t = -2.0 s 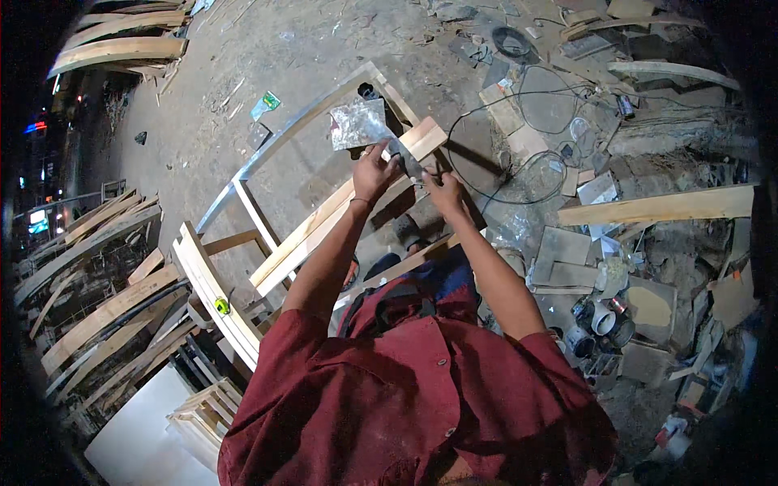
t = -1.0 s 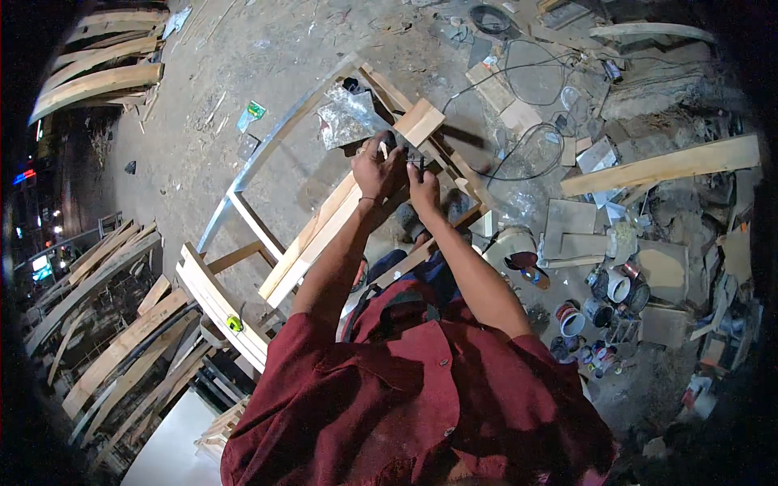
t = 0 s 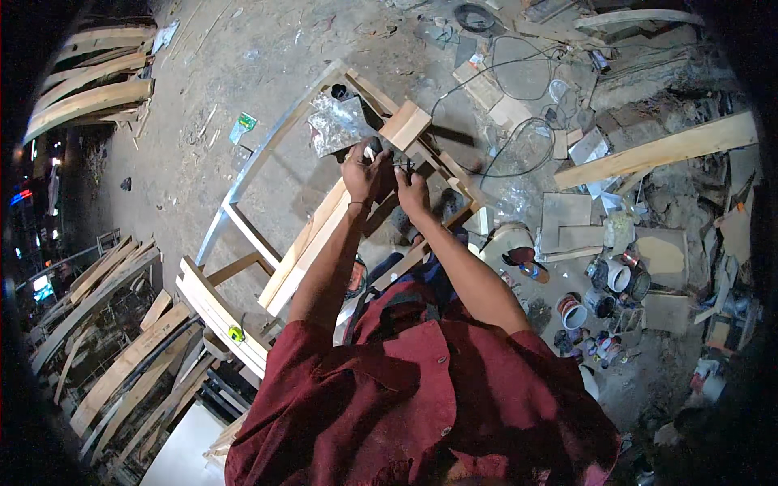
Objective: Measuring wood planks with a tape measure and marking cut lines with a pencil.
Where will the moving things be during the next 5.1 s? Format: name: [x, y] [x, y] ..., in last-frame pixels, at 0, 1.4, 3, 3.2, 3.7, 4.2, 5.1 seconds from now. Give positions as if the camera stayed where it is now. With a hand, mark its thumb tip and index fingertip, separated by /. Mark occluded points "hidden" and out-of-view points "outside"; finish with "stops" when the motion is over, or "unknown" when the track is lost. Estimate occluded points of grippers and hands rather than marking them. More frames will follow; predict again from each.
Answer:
steel try square: [368, 132] [367, 133] [373, 141] [367, 140] [350, 150] stops
dark pencil: [408, 170] [407, 169] [426, 151] [416, 158] [402, 174] [402, 175] [405, 155]
left hand: [387, 152]/[372, 141] [386, 151]/[370, 140] [387, 152]/[369, 136] [386, 155]/[367, 140] [375, 171]/[357, 157] stops
right hand: [396, 168]/[402, 180] [396, 169]/[405, 181] [417, 157]/[426, 164] [404, 166]/[413, 170] [389, 181]/[398, 187] [387, 182]/[399, 192] [392, 159]/[393, 152]

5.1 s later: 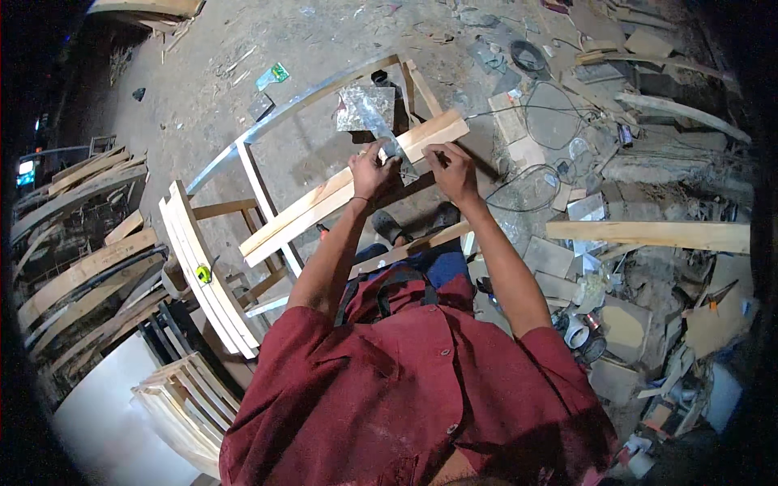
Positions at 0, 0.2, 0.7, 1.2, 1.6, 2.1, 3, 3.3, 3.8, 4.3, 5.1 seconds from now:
dark pencil: [440, 156] [419, 151] [440, 197] [427, 174] [423, 170] [421, 171] [423, 169] [422, 170] [423, 169] [420, 169] [438, 159]
right hand: [427, 155]/[429, 149] [414, 152]/[413, 141] [432, 195]/[438, 190] [415, 178]/[420, 187] [410, 172]/[415, 185] [407, 173]/[415, 182] [409, 173]/[416, 180] [410, 173]/[414, 181] [410, 172]/[416, 179] [409, 173]/[417, 181] [425, 161]/[431, 158]

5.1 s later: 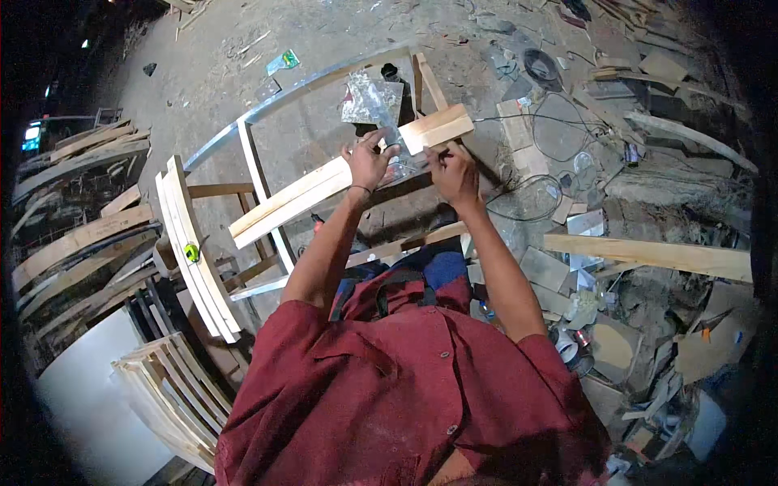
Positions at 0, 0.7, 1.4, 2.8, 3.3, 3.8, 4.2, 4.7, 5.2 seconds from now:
steel try square: [389, 126] [392, 131] [343, 149] [226, 214] [230, 212] stops
dark pencil: [440, 152] [431, 171] [381, 188] [267, 244] [272, 242] stops
left hand: [397, 150]/[386, 133] [399, 151]/[390, 134] [355, 170]/[346, 154] [238, 224]/[234, 216] [240, 222]/[238, 212] [242, 225]/[238, 212] [242, 224]/[239, 211] [237, 220]/[238, 210] [236, 226]/[237, 214]
right hand: [426, 153]/[432, 150] [426, 171]/[428, 167] [371, 192]/[375, 197] [256, 247]/[262, 249] [261, 246]/[264, 247] stops

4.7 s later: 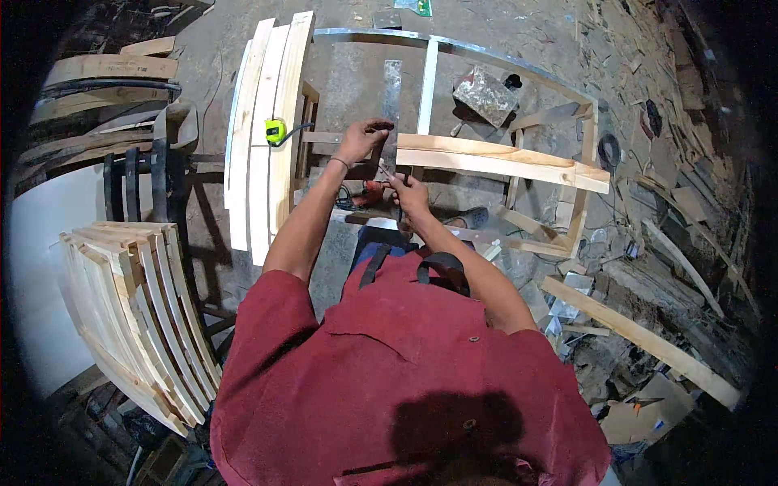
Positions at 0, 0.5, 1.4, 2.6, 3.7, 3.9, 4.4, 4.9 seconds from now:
steel try square: [390, 119] [391, 119] [390, 119] [391, 118] [377, 118] [310, 132] [256, 202] [256, 202]
dark pencil: [407, 179] [409, 182] [406, 180] [406, 174] [408, 213] [465, 205] [661, 236] hidden
left hand: [386, 133]/[390, 124] [385, 140]/[389, 127] [388, 141]/[388, 126] [390, 141]/[390, 125] [382, 137]/[376, 125] [332, 147]/[314, 142] [305, 182]/[286, 175] [366, 144]/[373, 153]
right hand: [390, 177]/[390, 175] [393, 181]/[391, 180] [390, 176]/[390, 176] [398, 177]/[400, 179] [408, 214]/[414, 209] [463, 193]/[468, 194] [674, 249]/[673, 237] unknown

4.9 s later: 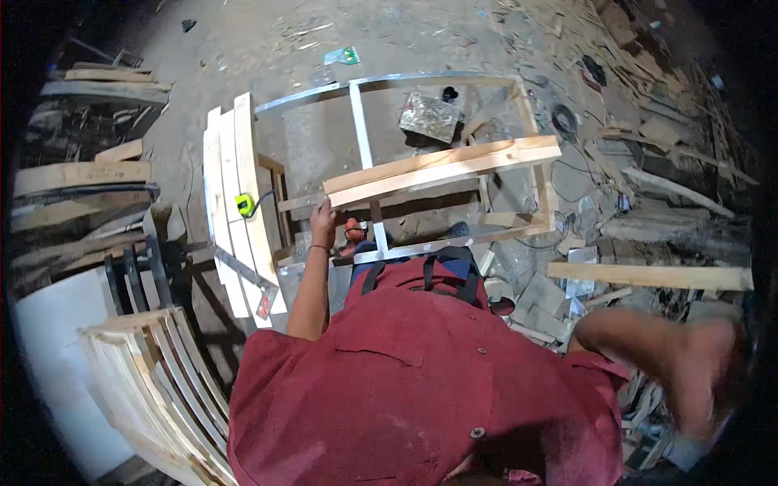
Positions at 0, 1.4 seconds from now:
left hand: [322, 196]/[332, 202] [443, 276]/[440, 272]

